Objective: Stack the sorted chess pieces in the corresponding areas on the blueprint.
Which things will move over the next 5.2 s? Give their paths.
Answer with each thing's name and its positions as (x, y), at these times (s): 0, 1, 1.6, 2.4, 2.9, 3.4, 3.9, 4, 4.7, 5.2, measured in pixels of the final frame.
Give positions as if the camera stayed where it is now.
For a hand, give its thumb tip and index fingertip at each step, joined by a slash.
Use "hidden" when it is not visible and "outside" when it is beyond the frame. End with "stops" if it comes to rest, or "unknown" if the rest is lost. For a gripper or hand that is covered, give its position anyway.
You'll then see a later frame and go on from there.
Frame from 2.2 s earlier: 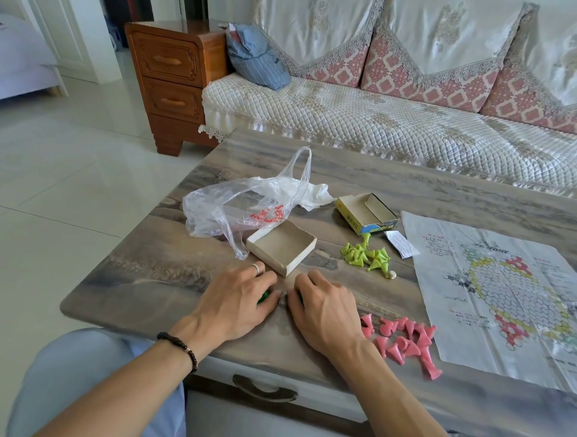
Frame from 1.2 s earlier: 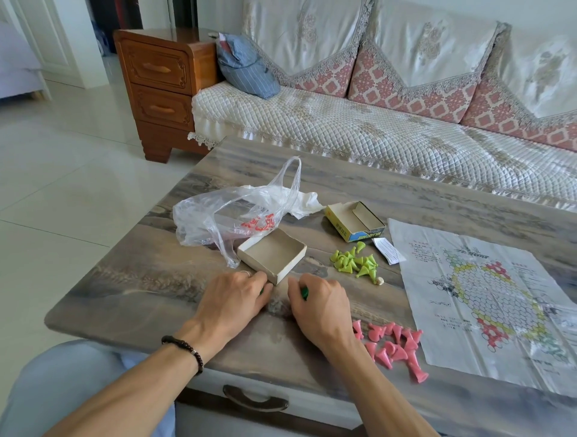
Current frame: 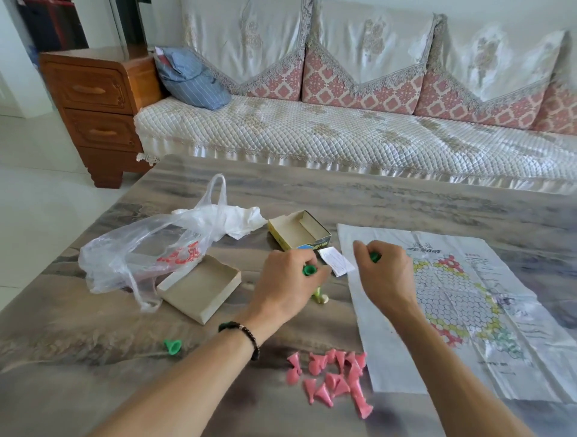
bunch of green chess pieces: (341, 264) (387, 250) (390, 250) (390, 243) stops
green cone chess piece: (173, 346) (173, 346) (173, 346) (173, 346) (173, 346) (173, 346) (173, 346) (173, 346) (239, 302) (406, 255)
left hand: (328, 266)/(311, 279) (379, 210)/(384, 227) (406, 279)/(381, 219) (394, 259)/(383, 237) (396, 257)/(388, 224) (357, 278)/(343, 256) (194, 346)/(186, 296) (174, 358)/(166, 302) (249, 310)/(251, 306) (357, 298)/(354, 286)
right hand: (359, 241)/(375, 269) (397, 214)/(389, 238) (400, 215)/(398, 231) (405, 222)/(398, 234) (416, 218)/(407, 238) (358, 268)/(361, 247) (222, 326)/(227, 295) (206, 339)/(209, 309) (252, 305)/(233, 309) (409, 261)/(398, 253)

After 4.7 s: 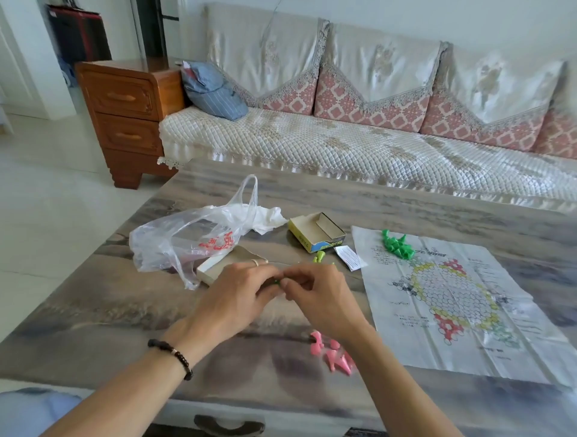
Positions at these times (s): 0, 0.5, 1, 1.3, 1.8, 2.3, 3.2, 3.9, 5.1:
bunch of pink chess pieces: (332, 353) (332, 353) (332, 353) (332, 353) (355, 348) (337, 340) hidden hidden (453, 330)
green cone chess piece: (274, 281) (417, 254) hidden hidden hidden hidden hidden hidden hidden
left hand: (285, 286)/(287, 283) (374, 286)/(370, 278) (387, 292)/(378, 278) (379, 294)/(374, 279) (363, 374)/(357, 318) (336, 342)/(336, 322) (333, 324)/(318, 331) (333, 307)/(317, 325) (453, 294)/(452, 312)
right hand: (287, 282)/(273, 283) (419, 259)/(410, 252) (412, 237)/(410, 230) (401, 263)/(401, 256) (373, 354)/(371, 310) (342, 345)/(344, 329) (349, 329)/(366, 346) (349, 315)/(370, 342) (482, 300)/(465, 329)

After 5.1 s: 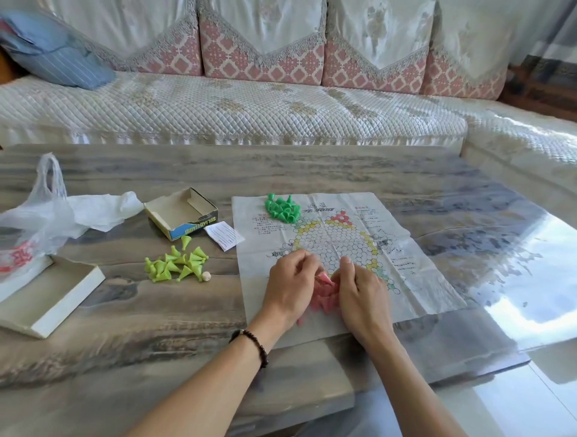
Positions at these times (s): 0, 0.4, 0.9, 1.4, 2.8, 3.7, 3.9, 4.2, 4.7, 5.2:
bunch of pink chess pieces: (324, 293) (328, 299) (328, 297) (330, 301) (337, 303) stops
bunch of yellow-green chess pieces: (177, 263) (177, 263) (177, 263) (177, 263) (185, 263) (151, 277) (145, 280) (163, 276) (147, 283) (148, 284)
left hand: (318, 255)/(321, 274) (322, 292)/(314, 254) (321, 321)/(327, 263) (325, 318)/(332, 268) (182, 276)/(186, 253) (150, 285)/(148, 261) (144, 283)/(144, 274) (147, 284)/(150, 263) (131, 293)/(130, 274) (133, 289)/(133, 279)
right hand: (347, 254)/(338, 287) (367, 273)/(376, 295) (355, 262)/(361, 287) (343, 263)/(346, 288) (209, 262)/(202, 243) (163, 288)/(162, 257) (138, 289)/(150, 267) (156, 283)/(169, 254) (137, 288)/(144, 272) (143, 284)/(149, 274)

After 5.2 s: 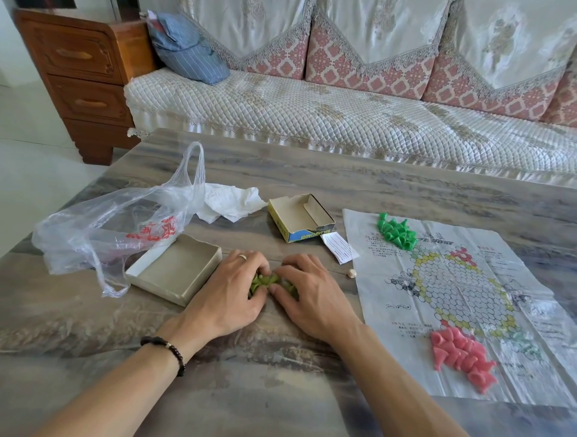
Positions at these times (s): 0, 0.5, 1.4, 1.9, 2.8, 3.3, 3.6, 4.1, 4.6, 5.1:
bunch of yellow-green chess pieces: (271, 283) (294, 284) hidden hidden (393, 286) (391, 294) (399, 287) (541, 273) (562, 266) (564, 289)
left hand: (261, 286)/(264, 277) (269, 276)/(262, 280) (269, 264)/(250, 286) (268, 266)/(250, 289) (378, 315)/(339, 297) (344, 320)/(313, 319) (344, 285)/(318, 305) (495, 258)/(466, 280) (540, 249)/(528, 270) (542, 269)/(529, 285)
right hand: (272, 284)/(274, 274) (283, 277)/(286, 274) (309, 270)/(323, 290) (322, 250)/(338, 285) (404, 257)/(417, 298) (399, 264)/(411, 304) (405, 256)/(418, 298) (545, 253)/(555, 287) outside outside

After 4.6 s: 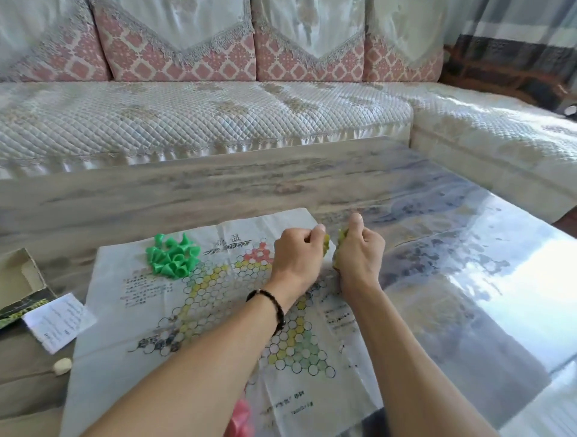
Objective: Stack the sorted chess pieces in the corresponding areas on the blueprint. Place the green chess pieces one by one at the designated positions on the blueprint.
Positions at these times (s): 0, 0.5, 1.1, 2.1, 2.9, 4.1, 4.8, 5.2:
bunch of yellow-green chess pieces: (334, 241) (342, 266) (336, 286) (335, 285) (326, 288) stops
green cone chess piece: hidden hidden hidden hidden hidden hidden (152, 272) (165, 272)
left hand: (321, 223)/(311, 254) (327, 246)/(322, 267) (327, 229)/(339, 238) (345, 309)/(330, 239) (289, 298)/(281, 243) (144, 363)/(161, 300) (126, 344)/(142, 285) (123, 344)/(139, 286)
right hand: (355, 213)/(355, 244) (362, 222)/(364, 259) (376, 230)/(345, 250) (358, 243)/(336, 253) (307, 287)/(324, 242) (202, 301)/(221, 274) (204, 268)/(205, 254) (205, 265)/(209, 261)

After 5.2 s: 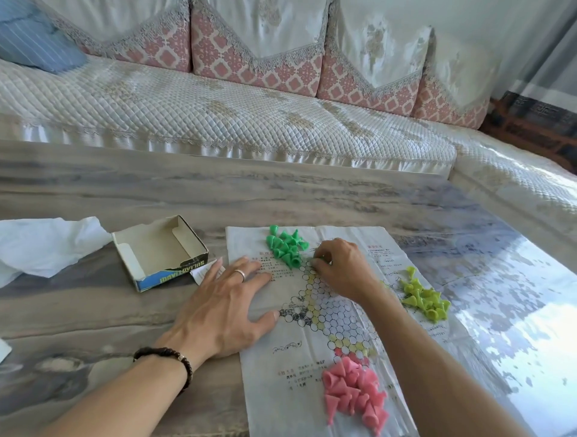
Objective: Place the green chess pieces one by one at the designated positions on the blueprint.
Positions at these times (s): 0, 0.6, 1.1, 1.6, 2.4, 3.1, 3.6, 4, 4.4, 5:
green cone chess piece: (319, 259) (330, 262) (339, 265) (327, 266) (327, 266) (327, 266) (327, 266) (327, 266) hidden hidden
green cone chess piece: hidden hidden hidden hidden (326, 237) (341, 259) (338, 260) (337, 263) hidden hidden
right hand: (314, 258)/(315, 256) (333, 258)/(342, 256) (341, 269)/(337, 261) (322, 240)/(322, 231) (328, 231)/(323, 230) (333, 258)/(327, 255) (331, 260)/(324, 258) (326, 265)/(321, 259) (293, 256)/(295, 248) (298, 269)/(293, 257)

